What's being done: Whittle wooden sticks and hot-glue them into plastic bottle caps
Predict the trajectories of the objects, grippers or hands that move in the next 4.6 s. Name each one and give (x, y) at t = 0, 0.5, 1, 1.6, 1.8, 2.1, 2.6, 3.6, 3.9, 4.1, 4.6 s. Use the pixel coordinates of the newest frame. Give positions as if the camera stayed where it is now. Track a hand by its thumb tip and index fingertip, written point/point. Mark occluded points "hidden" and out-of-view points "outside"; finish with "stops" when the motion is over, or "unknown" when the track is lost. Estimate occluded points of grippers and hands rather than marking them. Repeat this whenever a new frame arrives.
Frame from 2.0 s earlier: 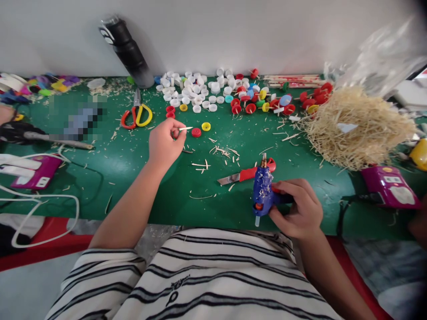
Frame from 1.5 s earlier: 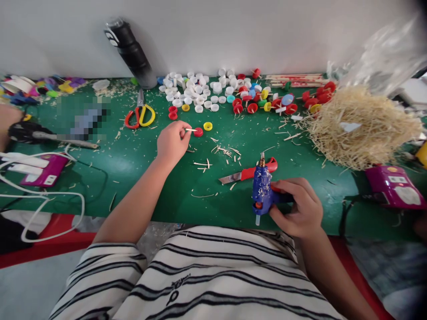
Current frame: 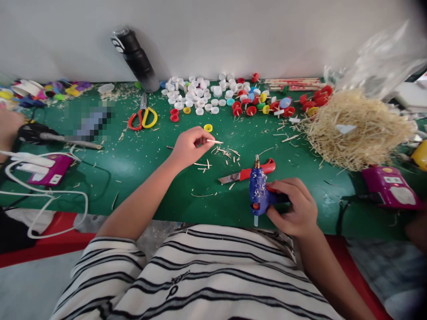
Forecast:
short whittled wooden stick: (215, 141) (212, 130) (223, 128) (241, 149) (243, 157) (248, 168) (244, 169) (243, 164) (243, 163) (246, 170) (250, 175)
yellow bottle cap: (208, 128) hidden hidden (239, 152) (243, 157) (248, 165) (247, 168) (246, 162) (258, 166) (259, 170) (262, 177)
blue hot glue gun: (259, 189) (258, 190) (275, 189) (340, 181) (308, 161) (282, 155) (276, 162) (272, 159) (279, 158) (278, 158) (277, 161)
left hand: (211, 142)/(211, 143) (211, 130)/(210, 130) (221, 130)/(220, 128) (242, 155)/(232, 156) (245, 163)/(235, 162) (251, 172)/(240, 169) (248, 174)/(238, 170) (244, 168)/(234, 167) (242, 166)/(234, 167) (243, 173)/(237, 171) (242, 178)/(241, 178)
right hand: (271, 202)/(268, 188) (271, 203)/(267, 189) (280, 204)/(282, 189) (333, 205)/(313, 181) (293, 177)/(286, 175) (254, 171)/(251, 152) (247, 178)/(247, 160) (246, 170)/(247, 161) (255, 166)/(256, 163) (257, 168)/(256, 167) (260, 177)/(255, 175)

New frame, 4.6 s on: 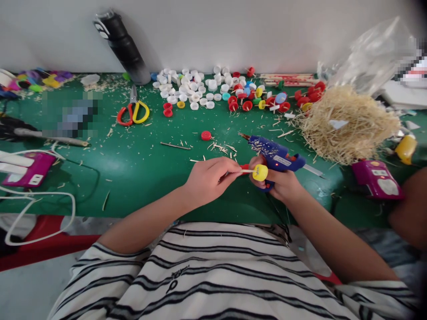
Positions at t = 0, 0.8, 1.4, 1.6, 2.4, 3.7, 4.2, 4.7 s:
short whittled wooden stick: (248, 171) (249, 178) (247, 180) (246, 183) (246, 185) (247, 171) (249, 167) (239, 172)
yellow bottle cap: (260, 172) (249, 178) (248, 181) (247, 184) (244, 185) (245, 172) (243, 168) (239, 170)
blue hot glue gun: (276, 156) (264, 162) (263, 164) (260, 165) (264, 164) (268, 160) (287, 156) (279, 157)
left hand: (240, 173)/(239, 173) (243, 181)/(243, 177) (241, 181)/(251, 173) (240, 185)/(253, 177) (241, 189)/(249, 180) (245, 182)/(251, 167) (242, 181)/(248, 161) (242, 183)/(246, 165)
right hand: (259, 172)/(253, 170) (247, 175)/(247, 171) (246, 181)/(247, 175) (245, 183)/(245, 175) (248, 177)/(242, 175) (249, 175)/(245, 166) (270, 170)/(257, 161) (253, 173)/(256, 166)

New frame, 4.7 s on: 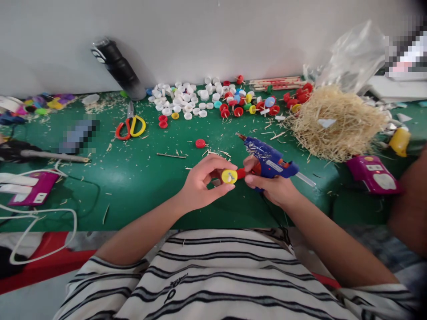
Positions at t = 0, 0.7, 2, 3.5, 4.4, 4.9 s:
short whittled wooden stick: (230, 178) (235, 178) (233, 178) (227, 165) stops
blue hot glue gun: (268, 160) (262, 172) (275, 164) (274, 178) (276, 181) (278, 180)
right hand: (244, 178)/(248, 170) (235, 183)/(239, 178) (255, 173)/(249, 174) (264, 197)/(258, 200) (265, 197)/(260, 200) (269, 198)/(256, 196)

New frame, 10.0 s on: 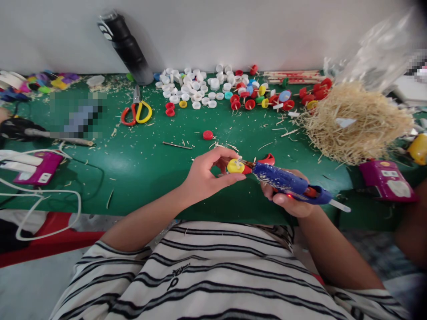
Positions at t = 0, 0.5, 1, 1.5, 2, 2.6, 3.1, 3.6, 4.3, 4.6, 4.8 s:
right hand: (271, 201)/(270, 200) (278, 199)/(267, 192) (276, 200)/(266, 189) (275, 201)/(265, 192) (274, 201)/(265, 194) (272, 199)/(270, 198) (270, 201)/(271, 200) (278, 200)/(266, 193) stops

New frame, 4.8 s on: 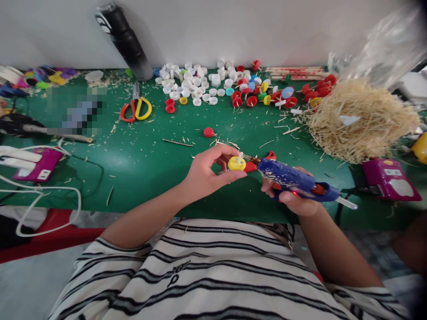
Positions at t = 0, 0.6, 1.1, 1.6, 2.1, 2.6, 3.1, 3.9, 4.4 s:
right hand: (277, 200)/(265, 190) (277, 200)/(268, 190) (275, 201)/(266, 192) (278, 201)/(267, 191) (278, 201)/(267, 191) (280, 200)/(267, 190) (280, 200)/(270, 194) (279, 199)/(275, 199) (275, 202)/(275, 199)

